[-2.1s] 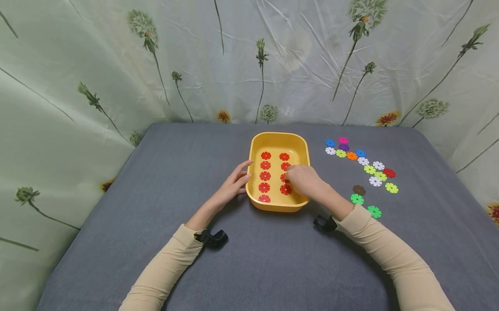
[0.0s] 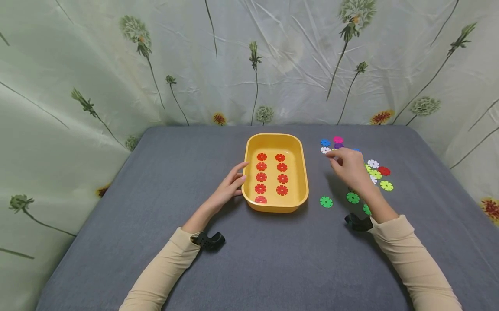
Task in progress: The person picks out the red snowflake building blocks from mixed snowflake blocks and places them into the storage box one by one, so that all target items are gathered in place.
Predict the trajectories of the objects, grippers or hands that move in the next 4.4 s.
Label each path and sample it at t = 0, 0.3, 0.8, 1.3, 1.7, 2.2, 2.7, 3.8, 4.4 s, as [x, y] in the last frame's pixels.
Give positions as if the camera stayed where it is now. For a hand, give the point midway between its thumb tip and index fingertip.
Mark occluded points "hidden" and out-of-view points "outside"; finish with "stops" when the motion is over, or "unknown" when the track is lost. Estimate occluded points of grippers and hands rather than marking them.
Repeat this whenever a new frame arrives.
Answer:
right hand: [328, 157] [337, 157] [350, 157] [369, 158] [374, 160] [380, 161] [383, 167] unknown

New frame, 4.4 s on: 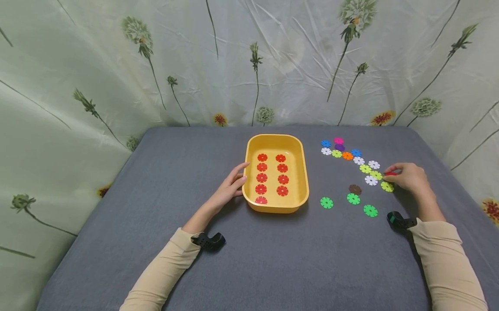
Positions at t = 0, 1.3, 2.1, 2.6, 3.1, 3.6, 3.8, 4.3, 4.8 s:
red snowflake block: [390, 175] [374, 174] [359, 171] [349, 171] [340, 169] [327, 168] [321, 168] [307, 174] [296, 180]
right hand: [386, 176] [369, 171] [355, 170] [346, 168] [337, 166] [322, 166] [315, 167] [301, 172] [293, 177]

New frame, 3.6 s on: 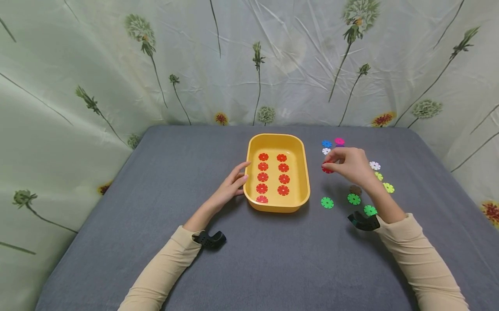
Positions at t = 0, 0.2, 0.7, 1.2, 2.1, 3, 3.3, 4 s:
red snowflake block: [328, 168] [322, 168] [308, 173] [297, 179] [287, 192] [286, 199] stops
right hand: [324, 166] [317, 167] [303, 172] [294, 177] [282, 193] [278, 199] [278, 198] [282, 194]

